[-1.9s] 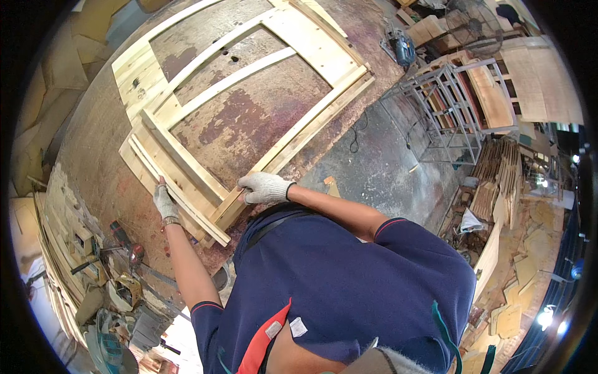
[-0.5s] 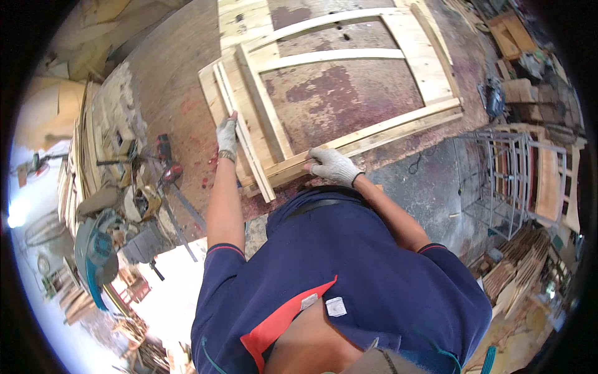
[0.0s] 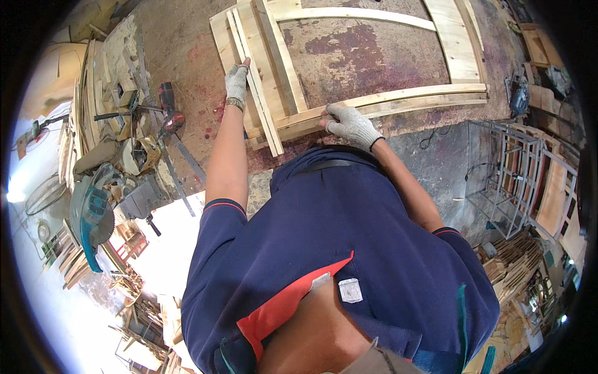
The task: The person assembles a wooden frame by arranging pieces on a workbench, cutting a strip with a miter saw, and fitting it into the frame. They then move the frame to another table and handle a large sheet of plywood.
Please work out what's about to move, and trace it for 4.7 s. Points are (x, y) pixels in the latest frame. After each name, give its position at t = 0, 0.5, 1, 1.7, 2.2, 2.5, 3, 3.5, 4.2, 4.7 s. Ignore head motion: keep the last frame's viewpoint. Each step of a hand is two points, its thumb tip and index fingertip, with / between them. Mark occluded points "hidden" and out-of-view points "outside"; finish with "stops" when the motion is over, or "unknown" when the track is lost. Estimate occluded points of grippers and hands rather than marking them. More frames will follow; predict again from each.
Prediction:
left hand: (246, 58)/(249, 65) (239, 62)/(239, 70) (276, 63)/(260, 60) (285, 65)/(264, 56) (293, 65)/(273, 55) (291, 67)/(273, 57) (289, 67)/(273, 60) stops
right hand: (322, 123)/(328, 116) (330, 120)/(332, 102) (336, 123)/(328, 108) (337, 127)/(331, 115) (337, 127)/(331, 115) (335, 130)/(330, 115) (334, 124)/(331, 117) stops

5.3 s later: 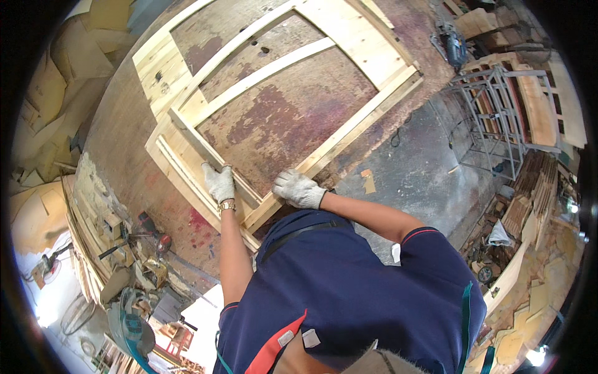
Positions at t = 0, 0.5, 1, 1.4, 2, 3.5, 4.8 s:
short wooden strip: (381, 28) (381, 28) (381, 28) (381, 28) (381, 28) (381, 28) (334, 48)
long wooden strip: (335, 142) (335, 137) (333, 135) (334, 132) (336, 133) (338, 147) (342, 154)
left hand: (226, 164)/(208, 162) (227, 162)/(207, 158) (226, 159)/(202, 155) (223, 161)/(202, 156) (240, 166)/(212, 164) (290, 207)/(281, 193) (315, 161)/(290, 145)
right hand: (282, 196)/(278, 191) (288, 198)/(277, 188) (288, 196)/(276, 186) (287, 198)/(274, 188) (344, 146)/(328, 129) (355, 151)/(343, 143) (359, 91)/(365, 86)

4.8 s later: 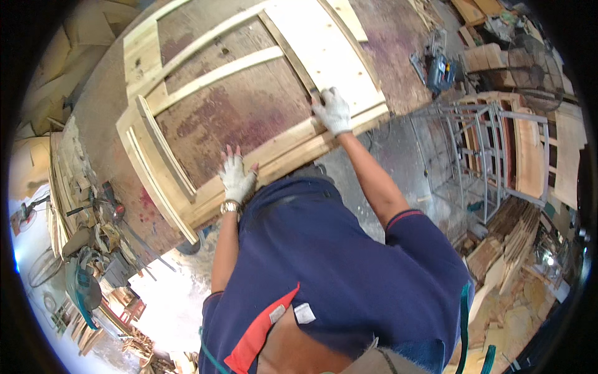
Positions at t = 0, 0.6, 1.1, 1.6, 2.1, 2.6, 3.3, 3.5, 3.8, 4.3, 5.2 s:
short wooden strip: (163, 150) (163, 150) (165, 143) (167, 145) (175, 149) (146, 170) (141, 188) (142, 190) (141, 189) (141, 189) (149, 194)
short wooden strip: (168, 147) (168, 147) (168, 141) (170, 142) (179, 146) (184, 140) (185, 142) (184, 141) (184, 140) stops
short wooden strip: (291, 55) (295, 56) (341, 24) (346, 31) stops
left hand: (256, 164)/(236, 145) (219, 160)/(200, 156) (184, 159)/(168, 167) (179, 157)/(170, 161) (191, 158)/(184, 160) (164, 187)/(162, 190) (158, 200)/(155, 205) (158, 200)/(155, 204) (159, 200)/(155, 205) (158, 199)/(157, 205) (153, 204)/(155, 200)
right hand: (313, 102)/(322, 98) (327, 100)/(335, 93) (372, 67)/(384, 60) (331, 83)/(342, 70) (201, 160)/(207, 166) (201, 163)/(207, 159) (195, 161)/(204, 161) stops

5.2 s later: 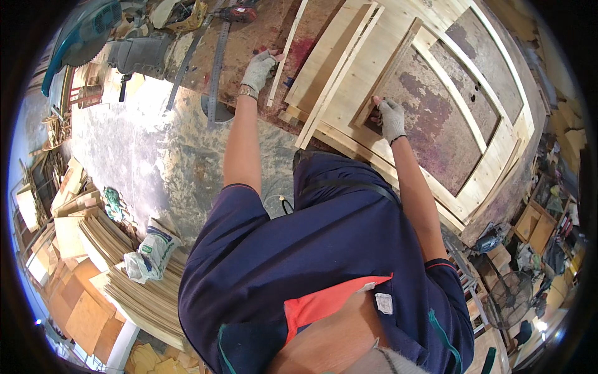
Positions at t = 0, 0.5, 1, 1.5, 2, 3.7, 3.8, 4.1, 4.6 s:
short wooden strip: (289, 45) (283, 43) (328, 52) (258, 124) (131, 144) (137, 51) (137, 49) (147, 35) (136, 37)
short wooden strip: (387, 73) (403, 80) (357, 61) (267, 128) (134, 143) (137, 53) (137, 52) (147, 37) (136, 40)
left hand: (281, 55)/(279, 53) (277, 56)/(281, 60) (323, 81)/(332, 68) (256, 147)/(273, 140) (139, 165)/(143, 151) (102, 63)/(100, 64) (103, 60)/(101, 61) (115, 41)/(114, 40) (117, 40)/(116, 40)
right hand: (375, 96)/(376, 103) (389, 102)/(386, 100) (350, 110)/(352, 106) (265, 170)/(264, 158) (160, 172)/(160, 167) (140, 75)/(151, 66) (139, 76)/(150, 67) (72, 96)/(87, 79) (58, 53)/(73, 35)

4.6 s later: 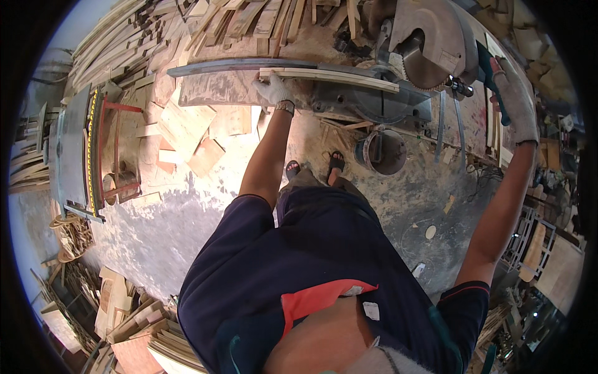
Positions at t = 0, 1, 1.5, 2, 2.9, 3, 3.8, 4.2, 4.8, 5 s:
teal and gray miter saw: (444, 47) (444, 40) (446, 53) (436, 34) (439, 38) (440, 40) (436, 49) (431, 74) (422, 84) (420, 84)
left hand: (272, 70)/(260, 71) (264, 69)/(254, 69) (268, 70)/(257, 71) (259, 70)/(252, 72) (265, 68)/(254, 69) (266, 69)/(255, 70) (300, 67)/(293, 69) (291, 66)/(286, 66) stops
right hand: (493, 61)/(496, 64) (485, 63)/(492, 69) (488, 66)/(492, 71) (483, 60)/(489, 65) (470, 53)/(487, 61) (471, 54)/(485, 63) (480, 67)/(485, 59) (455, 124)/(467, 113) (433, 141)/(448, 131) (433, 140)/(445, 133)

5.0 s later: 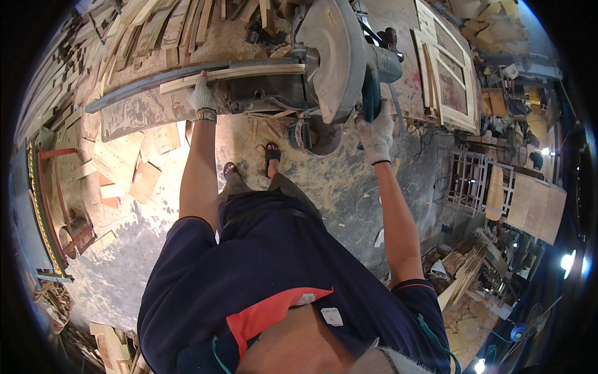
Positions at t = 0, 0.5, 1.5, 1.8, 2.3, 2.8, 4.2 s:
short wooden strip: (233, 70) (232, 70) (233, 72) (228, 77) (167, 155) (186, 183) (221, 195)
short wooden strip: (233, 74) (232, 74) (234, 76) (228, 81) (168, 159) (187, 187) (223, 200)
teal and gray miter saw: (341, 61) (341, 61) (340, 67) (344, 52) (380, 26) stops
left hand: (202, 70)/(197, 72) (202, 71)/(196, 74) (202, 71)/(198, 74) (199, 76)/(193, 76) (150, 157)/(150, 152) (159, 201)/(157, 195) (190, 207)/(182, 204)
right hand: (363, 115)/(376, 105) (362, 117)/(378, 101) (349, 120)/(365, 109) (374, 101)/(386, 88) (381, 58)/(376, 58) (292, 72)/(300, 65) (432, 111)/(434, 112)

